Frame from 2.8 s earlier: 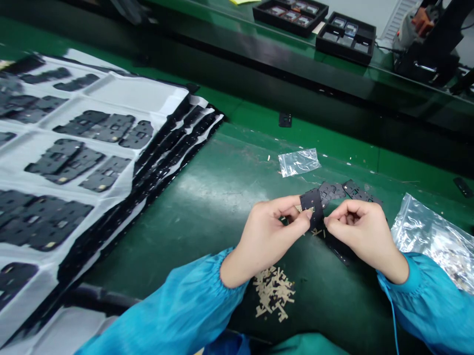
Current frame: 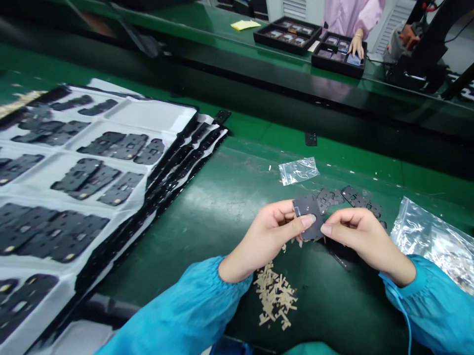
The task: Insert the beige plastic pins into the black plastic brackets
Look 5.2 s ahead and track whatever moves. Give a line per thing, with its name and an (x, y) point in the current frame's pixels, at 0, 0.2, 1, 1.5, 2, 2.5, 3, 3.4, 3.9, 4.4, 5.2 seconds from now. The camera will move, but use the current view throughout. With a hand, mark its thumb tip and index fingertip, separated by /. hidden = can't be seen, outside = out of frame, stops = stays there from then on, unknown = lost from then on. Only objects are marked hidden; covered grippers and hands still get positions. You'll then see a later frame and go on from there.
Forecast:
black plastic bracket: (309, 217) (310, 222) (323, 216) (331, 197) (356, 166) stops
small beige pin: hidden hidden hidden hidden (283, 272) (289, 272) (311, 246) (320, 230) (318, 232) (319, 235) (311, 227)
left hand: (318, 219)/(315, 224) (317, 224)/(312, 228) (318, 213)/(313, 223) (321, 210)/(317, 211) (282, 279)/(281, 269) (287, 285)/(286, 275) (305, 244)/(308, 256) (311, 231)/(318, 234) (307, 231)/(315, 236) (304, 228)/(304, 236) (304, 234)/(310, 241)
right hand: (316, 234)/(325, 241) (324, 235)/(325, 241) (322, 227)/(321, 238) (336, 196)/(342, 212) (292, 272)/(288, 271) (294, 264)/(299, 270) (315, 250)/(316, 256) (320, 233)/(319, 241) (319, 232)/(317, 241) (323, 239)/(321, 245) (322, 231)/(319, 231)

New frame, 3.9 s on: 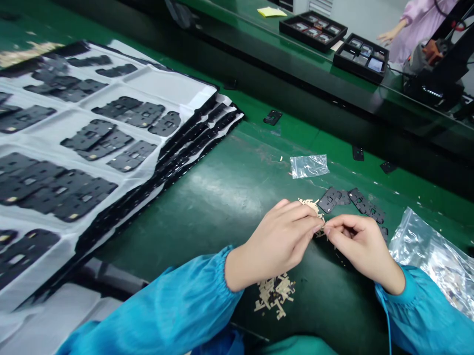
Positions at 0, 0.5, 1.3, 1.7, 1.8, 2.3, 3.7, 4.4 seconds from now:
black plastic bracket: (358, 153) (358, 153) (358, 153) (358, 153) (358, 153) (358, 153) (399, 167) (414, 177)
small beige pin: (324, 229) (325, 232) (318, 223) (316, 229) (316, 231) (311, 225) hidden hidden
left hand: (314, 226)/(321, 232) (310, 223)/(308, 231) (311, 229)/(316, 236) (309, 234)/(314, 242) (309, 236)/(313, 245) (308, 230)/(321, 211) (317, 214)/(321, 206) (303, 190)/(304, 185)
right hand: (325, 230)/(321, 238) (328, 237)/(326, 243) (329, 229)/(326, 228) (320, 234)/(318, 239) (320, 235)/(318, 243) (333, 231)/(329, 233) (399, 160)/(402, 159) (392, 163)/(405, 153)

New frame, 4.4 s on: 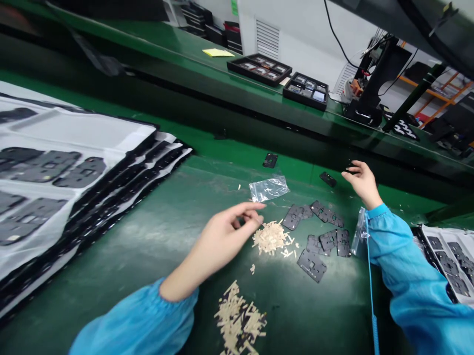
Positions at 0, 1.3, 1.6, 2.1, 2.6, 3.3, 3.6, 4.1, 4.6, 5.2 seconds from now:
black plastic bracket: (270, 160) (290, 226) (289, 235) (290, 236) (276, 224) (276, 226) stops
left hand: (261, 214)/(264, 209) (267, 216)/(275, 203) (290, 239)/(285, 220) (296, 244)/(295, 232) (279, 224)/(274, 214) (277, 230)/(278, 214) (276, 230)/(278, 214) (278, 233)/(279, 214) (279, 231)/(280, 214) (278, 227)/(279, 215)
right hand: (342, 173)/(351, 163) (297, 225)/(301, 197) (295, 227)/(299, 199) (299, 227)/(299, 198) (301, 234)/(299, 236) (300, 237)/(298, 245) (297, 241)/(298, 247) stops

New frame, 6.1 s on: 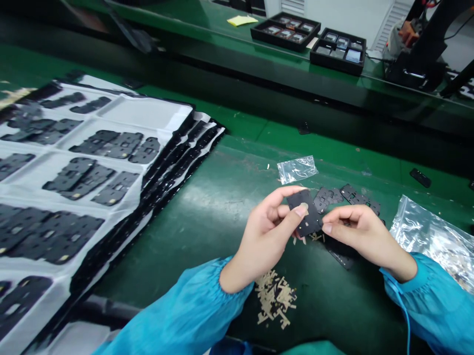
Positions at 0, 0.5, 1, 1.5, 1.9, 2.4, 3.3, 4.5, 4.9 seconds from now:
black plastic bracket: (305, 212) (307, 213) (316, 216) (318, 217) (316, 210) (379, 173) stops
small beige pin: hidden hidden hidden hidden hidden hidden (287, 276) (304, 251) (314, 235)
left hand: (308, 207)/(307, 193) (310, 210)/(309, 194) (315, 209)/(315, 195) (319, 210)/(319, 200) (318, 206)/(317, 198) (283, 213)/(287, 205) (285, 281)/(284, 283) (297, 247)/(301, 252) (308, 238)/(316, 242)
right hand: (319, 232)/(319, 234) (315, 231)/(322, 236) (322, 223)/(328, 235) (320, 228)/(316, 231) (313, 227)/(323, 230) (319, 228)/(320, 229) (294, 273)/(296, 277) (306, 252)/(308, 258) (321, 237)/(316, 246)

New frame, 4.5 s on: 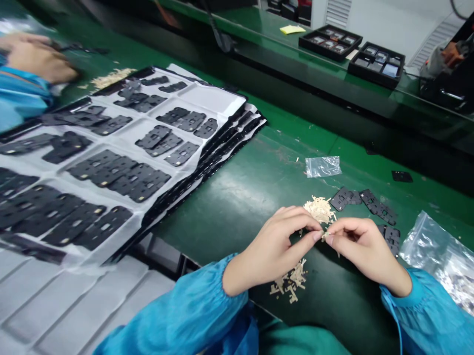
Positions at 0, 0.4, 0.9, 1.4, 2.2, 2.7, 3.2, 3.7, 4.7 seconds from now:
small beige pin: (324, 237) (334, 225) (336, 223) (334, 222) (333, 229) (335, 223) (336, 218) (333, 224) (336, 212)
left hand: (318, 232)/(320, 237) (330, 225)/(336, 231) (332, 223)/(335, 231) (330, 221)/(332, 229) (326, 221)/(332, 228) (328, 222)/(332, 230) (330, 219)/(338, 221) (328, 221)/(330, 228) (329, 219)/(341, 221)
right hand: (326, 238)/(325, 245) (339, 229)/(334, 236) (342, 228)/(336, 236) (339, 229)/(334, 236) (337, 234)/(335, 240) (336, 225)/(334, 229) (340, 225)/(335, 229) (341, 230)/(335, 235) (340, 211)/(341, 212)

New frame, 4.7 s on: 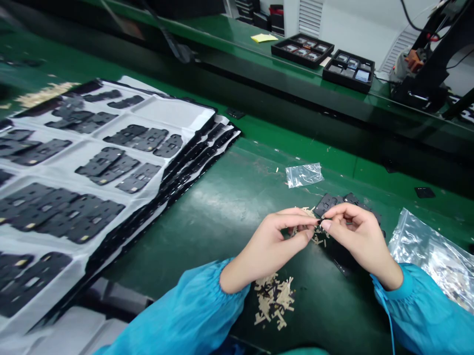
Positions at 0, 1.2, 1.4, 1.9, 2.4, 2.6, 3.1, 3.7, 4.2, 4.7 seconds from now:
black plastic bracket: (390, 166) hidden hidden (327, 225) (322, 223) (318, 219) (397, 166) stops
black plastic bracket: (236, 113) (236, 113) (236, 113) (236, 113) (236, 113) (236, 113) (236, 113) (274, 132) (336, 199) (399, 209)
small beige pin: (319, 224) hidden hidden (322, 191) (324, 184) (326, 184) hidden hidden (360, 194) (332, 200)
left hand: (312, 232)/(325, 233) (315, 228)/(321, 221) (317, 225)/(319, 219) (317, 224)/(320, 214) (316, 226)/(317, 216) (313, 222)/(313, 213) (305, 214)/(309, 204) (281, 138)/(279, 135) (330, 219)/(316, 206) (317, 215)/(331, 214)
right hand: (322, 223)/(324, 222) (395, 165)/(401, 162) (406, 159)/(411, 157) (332, 226)/(325, 192) (323, 209)/(324, 187) (325, 210)/(324, 189) (374, 184)/(391, 170) (353, 230)/(355, 210) (358, 216)/(361, 197) (337, 226)/(333, 203)

